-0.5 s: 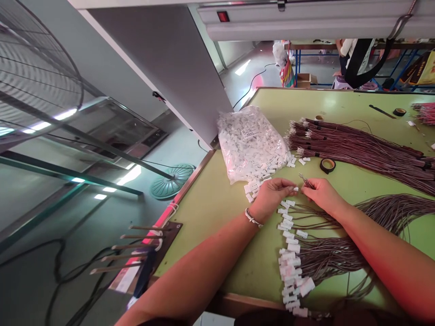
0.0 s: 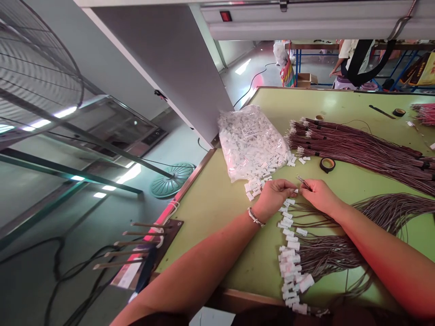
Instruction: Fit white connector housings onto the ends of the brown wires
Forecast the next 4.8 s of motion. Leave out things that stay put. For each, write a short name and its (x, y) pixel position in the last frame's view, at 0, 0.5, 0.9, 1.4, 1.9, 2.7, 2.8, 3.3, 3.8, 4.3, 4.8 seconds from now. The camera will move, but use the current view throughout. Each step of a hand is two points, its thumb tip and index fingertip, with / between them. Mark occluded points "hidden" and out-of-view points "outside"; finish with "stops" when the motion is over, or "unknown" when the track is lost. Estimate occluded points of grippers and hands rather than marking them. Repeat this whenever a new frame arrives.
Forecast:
bunch of brown wires: (306, 186) (307, 184) (304, 187) (304, 187) (307, 185) (316, 173) (312, 177) (308, 180) (308, 183) (306, 184) (311, 180)
white connector housing: (296, 190) (296, 188) (294, 190) (293, 188) (294, 188) (303, 225) (303, 229) hidden hidden hidden hidden
left hand: (294, 191)/(296, 190) (298, 186)/(295, 192) (298, 187)/(292, 197) (295, 185)/(290, 196) (295, 185)/(289, 199) (304, 218)/(304, 223) (307, 226)/(305, 228) (269, 184)/(272, 188) (293, 185)/(291, 188) (297, 186)/(294, 190) (292, 180)/(291, 184)
right hand: (300, 190)/(304, 195) (301, 188)/(304, 193) (300, 189)/(302, 195) (301, 190)/(302, 197) (302, 188)/(304, 193) (307, 175)/(304, 178) (305, 177)/(302, 177) (303, 184)/(300, 186) (305, 188)/(306, 190) (300, 188)/(303, 193) (303, 183)/(304, 187)

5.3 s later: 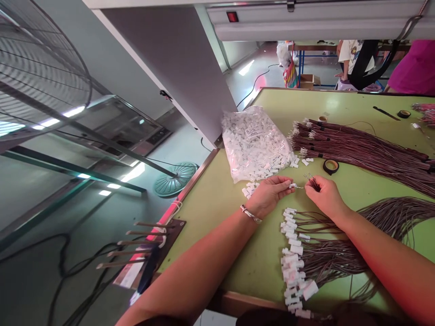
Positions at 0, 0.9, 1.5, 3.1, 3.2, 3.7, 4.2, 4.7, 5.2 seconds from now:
bunch of brown wires: (315, 185) (311, 182) (310, 188) hidden (311, 176) (318, 182) (324, 181) (326, 180) (321, 183)
white connector housing: (293, 185) (295, 183) (297, 188) hidden (292, 204) hidden hidden hidden hidden
white connector housing: hidden hidden hidden hidden hidden hidden (291, 175) (288, 171) (308, 191)
left hand: (293, 183)/(291, 182) (295, 183)/(291, 183) (298, 186)/(292, 186) (285, 213)/(289, 211) (258, 195)/(255, 186) (284, 188)/(279, 175) (293, 176)/(294, 179) (290, 171)/(291, 171) (310, 190)/(313, 188)

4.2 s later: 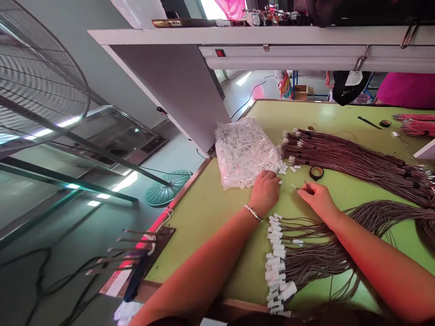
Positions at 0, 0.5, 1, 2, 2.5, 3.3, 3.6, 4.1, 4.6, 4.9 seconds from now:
white connector housing: (279, 182) (275, 179) (293, 197) (288, 191) (295, 195) (295, 197) (292, 197) (282, 200) stops
left hand: (280, 183)/(282, 186) (277, 179)/(278, 179) (294, 196)/(297, 195) (287, 190)/(289, 188) (293, 196)/(294, 196) (295, 198)/(295, 197) (289, 199)/(292, 199) (293, 176)/(298, 178) (286, 184)/(286, 183) (286, 187)/(285, 185)
right hand: (300, 192)/(304, 196) (302, 193)/(307, 196) (301, 196)/(305, 198) (299, 191)/(305, 197) (294, 195)/(302, 198) (297, 197)/(303, 203) (300, 192)/(304, 198) (307, 183)/(303, 182) (301, 187)/(305, 195) (300, 189)/(303, 197)

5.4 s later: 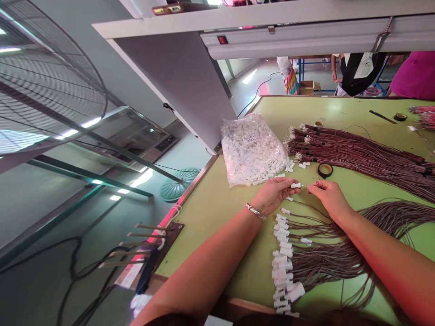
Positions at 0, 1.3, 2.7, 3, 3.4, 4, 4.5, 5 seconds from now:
white connector housing: (296, 185) (303, 190) (302, 192) (302, 192) (301, 189) (302, 190) (300, 188) (302, 191)
left hand: (294, 181)/(296, 183) (300, 192)/(301, 193) (302, 194)/(302, 194) (302, 194)/(302, 195) (303, 189)/(300, 190) (304, 189)/(301, 189) (303, 189)/(300, 189) (307, 193)/(303, 193)

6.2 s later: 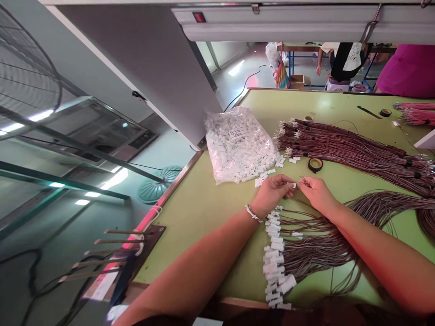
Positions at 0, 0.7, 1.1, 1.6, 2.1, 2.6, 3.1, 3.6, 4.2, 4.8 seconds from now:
white connector housing: (293, 185) (294, 184) (295, 189) (281, 200) (283, 195) (283, 195) (283, 195) (283, 195) hidden hidden
white connector housing: hidden hidden hidden hidden (273, 171) (285, 181) (285, 184) (288, 186) (293, 189) (291, 185)
left hand: (297, 185)/(294, 185) (297, 186)/(294, 186) (296, 188)/(294, 188) (290, 197)/(287, 200) (273, 181)/(274, 188) (287, 179)/(290, 179) (284, 173)/(286, 181) (290, 184)/(289, 184) (294, 189)/(293, 190) (294, 183)/(291, 185)
right hand: (298, 183)/(300, 193) (299, 183)/(303, 191) (299, 184)/(305, 192) (301, 179)/(298, 180) (298, 187)/(301, 190) (301, 187)/(303, 190) (302, 188)/(304, 191) (298, 186)/(302, 193) (294, 188)/(300, 196) (300, 187)/(298, 190)

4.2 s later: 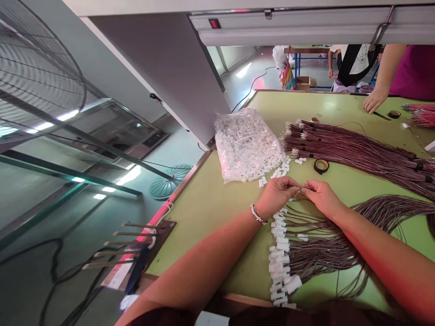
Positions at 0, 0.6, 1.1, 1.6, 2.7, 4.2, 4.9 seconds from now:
white connector housing: (299, 190) (297, 186) (296, 187) (297, 186) (296, 186) (286, 197) (286, 197)
left hand: (300, 189)/(299, 190) (300, 183)/(298, 185) (299, 191)/(298, 187) (301, 189)/(298, 186) (301, 187)/(298, 186) (283, 182)/(286, 179) (289, 180)/(288, 181)
right hand: (300, 189)/(306, 197) (306, 187)/(304, 191) (303, 188)/(307, 194) (304, 187)/(307, 195) (303, 186)/(307, 194) (307, 186)/(304, 183) (307, 184)/(307, 190)

